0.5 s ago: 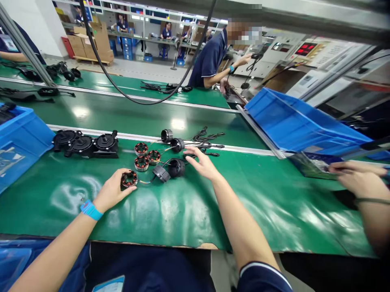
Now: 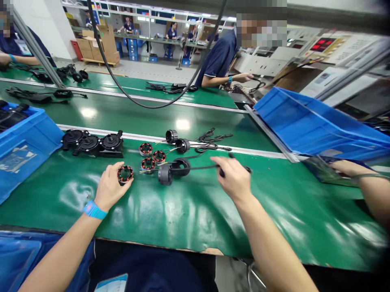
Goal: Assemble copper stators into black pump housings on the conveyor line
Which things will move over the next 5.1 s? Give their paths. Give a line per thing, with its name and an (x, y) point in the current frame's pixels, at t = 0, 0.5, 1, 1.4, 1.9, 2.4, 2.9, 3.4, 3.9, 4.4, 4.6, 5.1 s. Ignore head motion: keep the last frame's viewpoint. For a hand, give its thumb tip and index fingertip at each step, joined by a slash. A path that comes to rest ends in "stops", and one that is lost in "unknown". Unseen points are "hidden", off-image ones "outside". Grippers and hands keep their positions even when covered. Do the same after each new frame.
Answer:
copper-wound stator ring: (126, 174) (144, 188) (143, 188) (145, 189) (146, 191) (146, 192) (158, 199) (153, 193) (159, 199) (153, 195) (151, 194) (149, 192)
black ribbed cap with power cord: (165, 174) (188, 208) (184, 203) (184, 219) (175, 231) (176, 234) (159, 273) (137, 256) (131, 270) (132, 264) (133, 260) (132, 254)
black pump housing: (112, 144) (112, 144) (112, 144) (114, 145) (119, 160) (115, 180) (139, 194) (150, 195) stops
left hand: (131, 177)/(123, 163) (148, 197)/(144, 171) (127, 149)/(114, 130) (124, 164)/(117, 149) (126, 178)/(114, 169) (127, 190)/(109, 161) (154, 201)/(122, 177) (165, 206)/(129, 175) unknown
right hand: (219, 166)/(210, 159) (241, 215)/(234, 211) (204, 194)/(200, 191) (165, 209)/(165, 212) (159, 217)/(163, 224) (159, 218)/(160, 228) (159, 278)/(147, 275) (133, 255)/(121, 237) (130, 235)/(116, 251) (146, 227)/(141, 217) (143, 211)/(155, 181) (140, 216)/(149, 179)

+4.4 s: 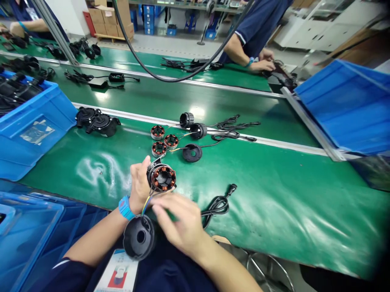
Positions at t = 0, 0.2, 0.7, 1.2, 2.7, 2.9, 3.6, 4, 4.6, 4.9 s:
copper-wound stator ring: (163, 178) (161, 177) (159, 175) (145, 173) (159, 187) (157, 190) hidden hidden hidden hidden
black ribbed cap with power cord: (140, 237) (141, 234) (140, 228) (134, 220) (185, 169) (174, 168) (167, 172) (158, 180) (155, 184) (159, 185)
black pump housing: (160, 177) (159, 177) (157, 176) (145, 175) (157, 192) (156, 194) (158, 192) (155, 188) (163, 187) (165, 188)
left hand: (172, 186)/(145, 156) (170, 189)/(143, 154) (172, 187)/(145, 149) (157, 184)/(128, 152) (166, 202)/(157, 196) (166, 206)/(155, 201) (151, 195)/(158, 186) (163, 202)/(170, 153) (162, 192)/(161, 165) (164, 195)/(167, 168)
right hand: (155, 208)/(150, 198) (153, 192)/(166, 164) (148, 196)/(159, 161) (176, 224)/(170, 207) (176, 180)/(187, 148) (167, 181)/(174, 151) (166, 194)/(163, 155) (159, 202)/(148, 162) (156, 203)/(160, 158) (157, 202)/(164, 157)

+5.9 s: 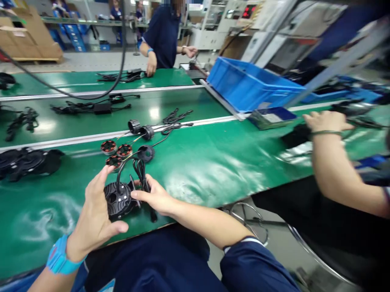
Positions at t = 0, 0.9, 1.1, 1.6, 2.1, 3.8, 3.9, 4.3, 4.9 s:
black ribbed cap with power cord: (118, 199) (247, 119) stops
black pump housing: (124, 204) (239, 126) (238, 127) (234, 126) stops
copper-wound stator ring: (114, 161) (114, 161) (114, 161) (114, 161) (114, 161) (116, 181) (116, 180) (129, 185) (133, 178)
black ribbed cap with power cord: (145, 154) (145, 154) (145, 154) (145, 154) (145, 154) (147, 217) (147, 216) (147, 229) (126, 215)
black pump housing: (38, 162) hidden hidden hidden hidden (38, 160) (39, 159) (79, 170) (128, 180)
left hand: (128, 224)/(106, 171) (135, 188)/(124, 168) (134, 189)/(124, 169) (131, 189)/(123, 171) (120, 173)/(115, 164) (88, 150)/(82, 148) (89, 148)/(82, 149) (52, 171)/(51, 173) (129, 195)/(113, 172)
right hand: (132, 194)/(138, 183) (252, 122)/(250, 128) (252, 123)/(255, 130) (245, 123)/(274, 129) (161, 156)/(162, 141) (125, 183)/(114, 183) (123, 185)/(114, 184) (132, 192)/(131, 191) (129, 190)/(126, 167)

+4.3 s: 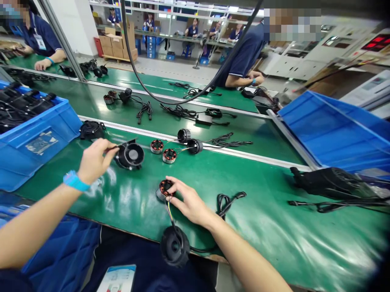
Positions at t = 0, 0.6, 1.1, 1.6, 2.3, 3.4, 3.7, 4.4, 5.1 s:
copper-wound stator ring: (166, 190) (179, 187) (176, 189) (168, 186) (143, 169) (165, 201) (165, 201) hidden hidden
black ribbed cap with power cord: (175, 245) (168, 223) (167, 223) (164, 221) (148, 202) (189, 177) (180, 181) (169, 189) (164, 199)
black pump housing: (130, 155) (170, 186) (171, 188) (167, 187) (143, 171) (164, 204) (164, 206) (159, 204) (169, 203)
left hand: (118, 149)/(115, 149) (168, 200)/(163, 172) (182, 210)/(162, 164) (178, 203)/(139, 158) (155, 177)/(118, 156) (170, 215)/(164, 203) (169, 219)/(163, 208) (151, 207)/(152, 201) (164, 211)/(168, 186)
right hand: (168, 198)/(169, 196) (174, 198)/(181, 176) (172, 201)/(181, 178) (192, 240)/(202, 204) (144, 249)/(132, 222) (180, 192)/(185, 163) (179, 196)/(172, 167) (168, 211)/(162, 174) (167, 217)/(164, 177)

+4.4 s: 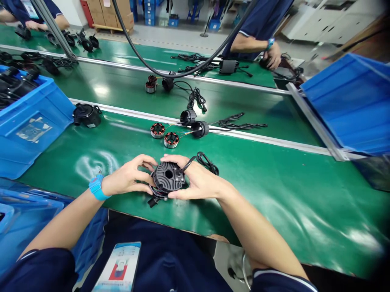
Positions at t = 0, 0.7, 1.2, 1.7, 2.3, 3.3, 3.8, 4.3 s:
black ribbed cap with power cord: (169, 176) (163, 185) (164, 185) (175, 185) (365, 167) (371, 170) (362, 169) (362, 169)
black pump housing: (160, 191) (168, 188) (164, 187) (173, 187) (329, 171) (332, 171) (329, 169) (329, 169)
pair of copper stators with wired caps: (151, 84) (151, 84) (151, 84) (151, 84) (151, 84) hidden hidden (110, 131)
left hand: (151, 194)/(152, 188) (165, 197)/(168, 172) (174, 213)/(178, 171) (180, 221)/(191, 157) (186, 97)/(178, 84) unknown
right hand: (168, 198)/(162, 160) (168, 202)/(164, 163) (180, 179)/(184, 153) (184, 186)/(184, 176) (372, 175)/(374, 187) (383, 179)/(379, 191) (373, 179)/outside outside

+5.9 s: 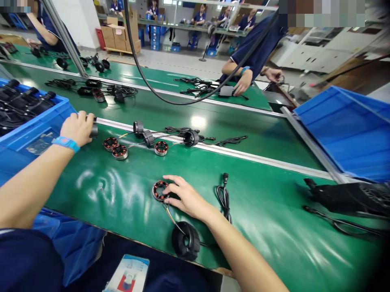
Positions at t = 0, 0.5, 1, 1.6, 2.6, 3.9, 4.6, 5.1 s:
copper-wound stator ring: (161, 191) (191, 209) (192, 196) (180, 182) (165, 172) (178, 188) hidden hidden
black ribbed cap with power cord: (185, 240) (162, 230) (165, 233) (165, 214) (183, 205) (193, 172) (184, 183) (174, 186)
black pump housing: (87, 130) (172, 181) (185, 189) (181, 182) (167, 176) (178, 191) (177, 197) (168, 197)
left hand: (106, 131)/(95, 122) (179, 197)/(164, 167) (194, 211)/(182, 176) (189, 199)/(176, 169) (180, 184)/(168, 164) (183, 204)/(180, 192) (174, 206)/(177, 197) (165, 204)/(165, 192)
right hand: (165, 200)/(164, 196) (185, 223)/(204, 201) (185, 205)/(197, 183) (177, 198)/(186, 178) (173, 227)/(204, 200) (190, 186)/(189, 160) (183, 197)/(184, 172) (181, 209)/(170, 172)

